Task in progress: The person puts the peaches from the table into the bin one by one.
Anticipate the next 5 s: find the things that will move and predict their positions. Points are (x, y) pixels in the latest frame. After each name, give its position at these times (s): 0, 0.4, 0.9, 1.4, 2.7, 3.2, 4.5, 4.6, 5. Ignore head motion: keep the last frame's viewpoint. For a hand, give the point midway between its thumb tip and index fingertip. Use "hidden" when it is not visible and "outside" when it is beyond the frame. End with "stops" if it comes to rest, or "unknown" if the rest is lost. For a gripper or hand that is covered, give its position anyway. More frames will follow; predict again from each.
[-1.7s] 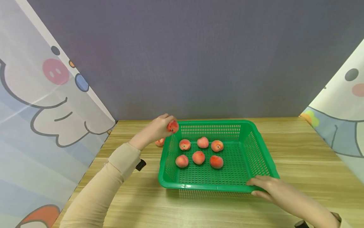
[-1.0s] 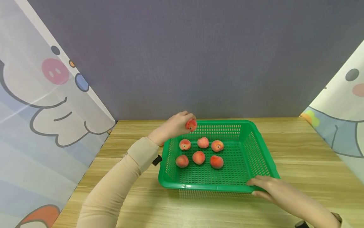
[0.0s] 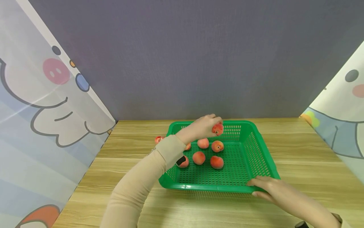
red-pink peach: (218, 129) (226, 132) (234, 134) (237, 136) (237, 143) (236, 146) (235, 147) stops
left hand: (221, 131) (230, 133) (238, 136) (242, 137) (241, 146) (241, 148) stops

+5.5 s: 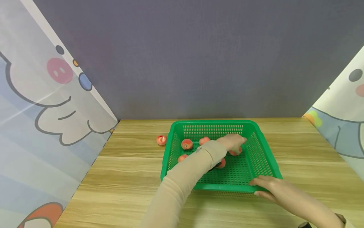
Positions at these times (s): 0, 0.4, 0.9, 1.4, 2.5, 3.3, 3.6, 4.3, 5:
left hand: (247, 150) (247, 150) (241, 152) (230, 146) (189, 129) (166, 130) (162, 134) (161, 139) (163, 141)

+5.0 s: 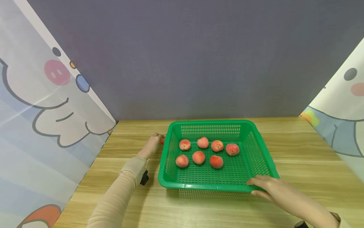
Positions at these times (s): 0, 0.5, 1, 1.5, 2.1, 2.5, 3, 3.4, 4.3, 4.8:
orange-pink peach: (160, 140) (160, 140) (160, 140) (159, 137) (156, 131) (156, 128) (160, 125) (169, 123) (194, 124) (205, 129)
left hand: (161, 142) (163, 144) (161, 143) (158, 138) (156, 134) (156, 130) (161, 126) (169, 125) (197, 126) (208, 130)

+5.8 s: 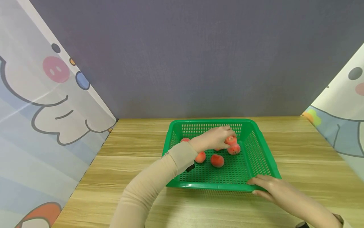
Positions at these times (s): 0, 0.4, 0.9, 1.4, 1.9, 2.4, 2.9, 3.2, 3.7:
orange-pink peach: (231, 141) (236, 147) (239, 153) (240, 158) (240, 161) (240, 163) (240, 164) (239, 164) hidden
left hand: (235, 144) (241, 151) (244, 158) (246, 162) (245, 167) stops

